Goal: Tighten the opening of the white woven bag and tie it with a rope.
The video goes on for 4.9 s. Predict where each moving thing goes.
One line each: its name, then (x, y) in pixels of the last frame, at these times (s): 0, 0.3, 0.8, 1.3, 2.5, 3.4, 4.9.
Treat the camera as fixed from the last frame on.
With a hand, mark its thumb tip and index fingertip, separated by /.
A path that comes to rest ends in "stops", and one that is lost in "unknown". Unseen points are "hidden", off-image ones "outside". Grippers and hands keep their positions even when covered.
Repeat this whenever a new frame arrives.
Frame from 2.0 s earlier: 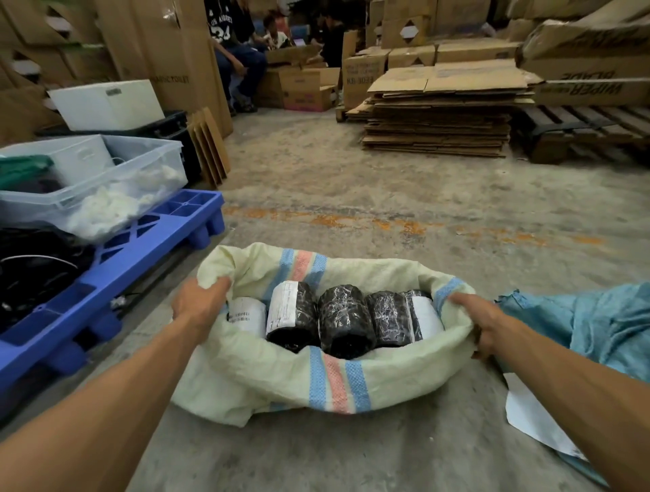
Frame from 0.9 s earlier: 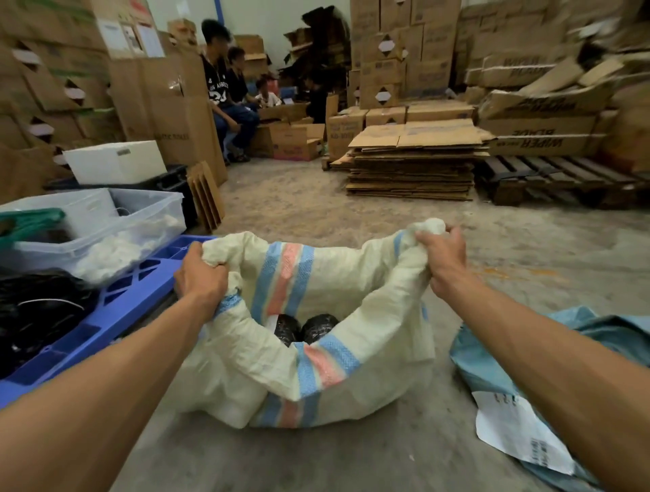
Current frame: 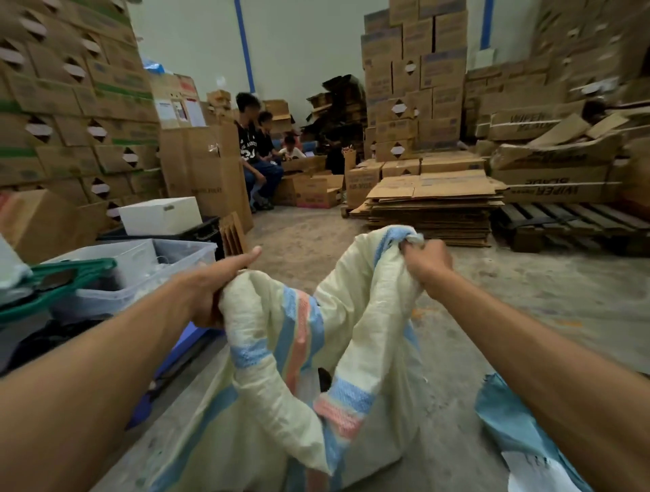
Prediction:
white woven bag with blue and pink stripes: (310, 375) (305, 373) (308, 370) (379, 364) (478, 432) (491, 413) (510, 338)
left hand: (267, 257)/(267, 295) (243, 279)/(254, 263) (236, 230)/(235, 209) (233, 156)/(236, 128) (254, 226)/(244, 225) (413, 141)/(367, 158) (273, 86)/(279, 48)
right hand: (399, 245)/(408, 251) (395, 223)/(367, 241) (457, 174)/(450, 160) (620, 69)/(584, 77) outside outside/(628, 189) outside

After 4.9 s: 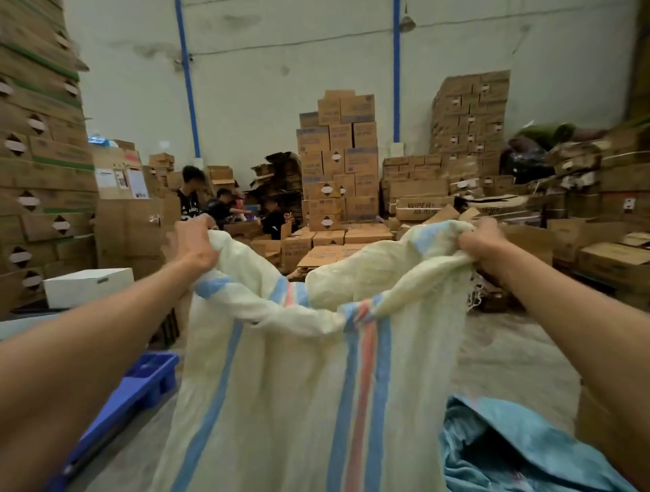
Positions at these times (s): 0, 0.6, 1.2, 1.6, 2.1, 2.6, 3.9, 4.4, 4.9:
white woven bag with blue and pink stripes: (320, 375) (331, 330) (344, 329) (359, 364) (339, 324) (336, 337) (335, 324) (343, 329) (339, 335)
left hand: (206, 249)/(211, 228) (263, 180)/(266, 178) (347, 140)/(345, 119) (350, 273)/(346, 273) (328, 144)/(327, 143) (318, 183)/(307, 173) (350, 183)/(347, 191) (365, 209)/(364, 198) (350, 166)/(352, 176)
right hand: (448, 244)/(456, 237) (419, 192)/(409, 189) (327, 198)/(330, 193) (363, 209)/(369, 207) (327, 169)/(345, 164) (354, 210)/(350, 206) (377, 178)/(373, 196) (407, 169)/(406, 173) (352, 239)/(355, 233)

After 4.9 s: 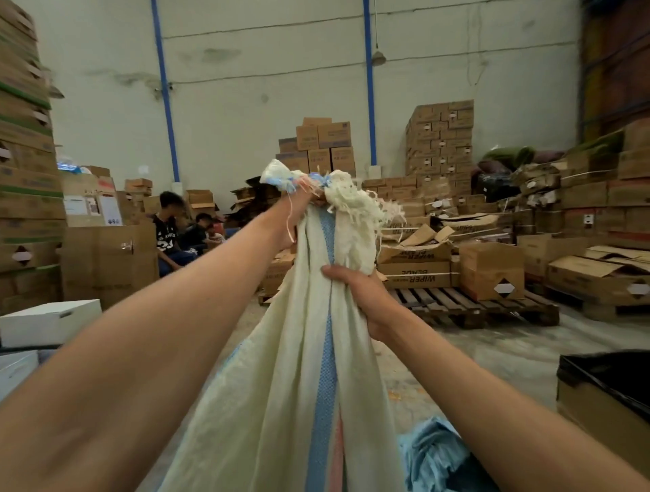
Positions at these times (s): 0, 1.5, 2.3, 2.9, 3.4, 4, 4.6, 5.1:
white woven bag with blue and pink stripes: (310, 370) (346, 374) (342, 412) (348, 377) (344, 372) (373, 470) outside outside
left hand: (317, 197)/(320, 207) (327, 166)/(340, 164) (346, 282)/(349, 286) (342, 206)/(334, 194) (391, 180)/(394, 171) (403, 439)/(388, 417) (372, 384)/(363, 398) (396, 363)/(384, 383)
right hand: (320, 271)/(325, 263) (378, 211)/(381, 216) (384, 241)/(389, 242) (398, 284)/(397, 277) (379, 258)/(374, 259) (351, 278)/(343, 284) outside/(348, 480) (348, 485)/(352, 474)

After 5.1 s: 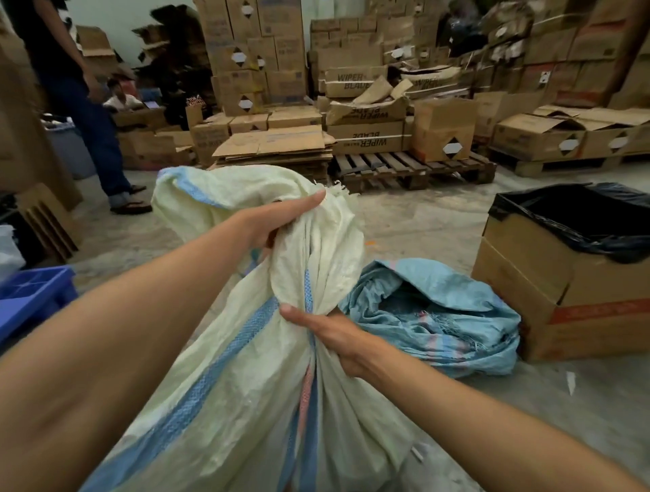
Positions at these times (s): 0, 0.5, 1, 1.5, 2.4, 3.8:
white woven bag with blue and pink stripes: (289, 360) (300, 402) (327, 413) (336, 421) stops
thin dark tying strip: hidden hidden hidden hidden outside (491, 353)
left hand: (334, 190)/(321, 219) (326, 390)/(317, 336) (339, 390)/(332, 372) (373, 385)/(352, 374) (366, 379)/(339, 365) (354, 370)/(327, 357)
right hand: (277, 310)/(287, 305) (299, 284)/(291, 297) (334, 313)/(332, 336) (460, 424)/(456, 416) outside (486, 348)/(485, 352)

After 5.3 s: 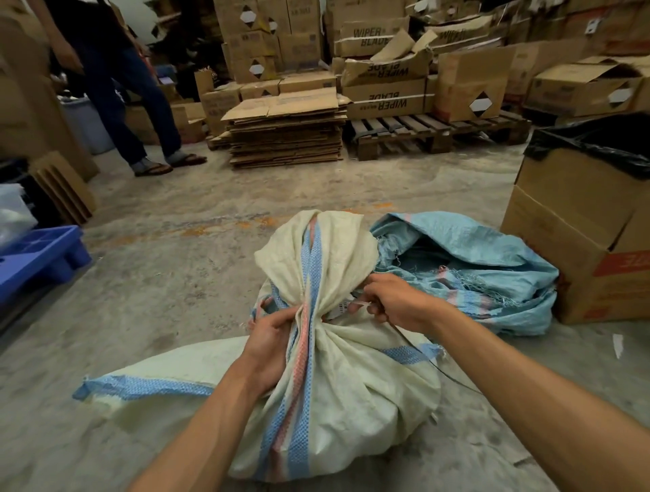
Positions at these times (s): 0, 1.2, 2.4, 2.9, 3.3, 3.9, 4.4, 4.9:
white woven bag with blue and pink stripes: (310, 365) (351, 378) (307, 370) (298, 405) stops
thin dark tying strip: (416, 348) (596, 360) hidden (433, 349) (370, 321) (363, 352) (343, 342) (338, 322)
left hand: (306, 312)/(327, 311) (337, 324)/(347, 340) (322, 295)/(313, 276) (289, 279)/(245, 302) (280, 307)/(254, 333) (327, 385)/(319, 408) (306, 313)/(312, 304) (330, 330)/(330, 325)
right hand: (368, 293)/(352, 294) (523, 261)/(543, 273) (330, 309)/(330, 296) (352, 319)/(353, 316) (379, 320)/(383, 336) (380, 348)/(396, 353) (352, 337)/(369, 350) (333, 341)/(338, 360)

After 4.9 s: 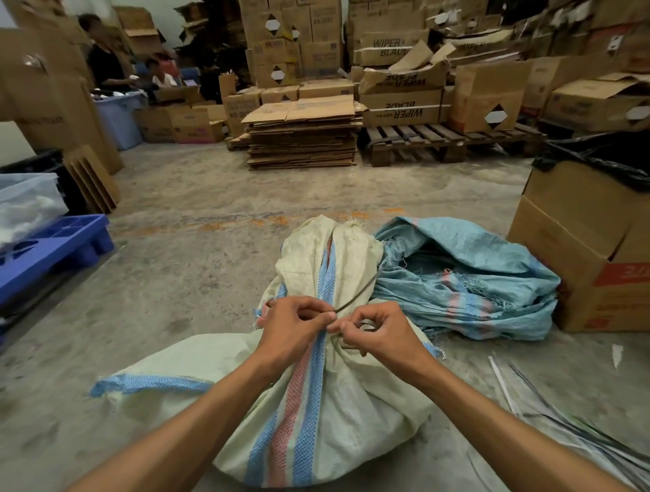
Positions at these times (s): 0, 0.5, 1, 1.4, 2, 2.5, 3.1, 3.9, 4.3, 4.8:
thin dark tying strip: (343, 307) (336, 307) (329, 303) (327, 323) (313, 331) (308, 331) (316, 341) (318, 337) (317, 335) (311, 340)
left hand: (336, 315)/(336, 311) (336, 316)/(336, 309) (333, 316)/(320, 308) (306, 315)/(321, 313) (298, 332)/(296, 331) (279, 306)/(254, 321) (304, 335)/(302, 337) (308, 332)/(301, 341) (306, 313)/(314, 322) (311, 304)/(319, 323)
right hand: (338, 323)/(341, 339) (345, 305)/(346, 301) (341, 297)/(346, 306) (329, 332)/(329, 335) (323, 318)/(321, 322) (364, 317)/(364, 321) (361, 332)/(358, 331) (353, 326)/(353, 329) (346, 312)/(339, 318) (331, 317)/(327, 320)

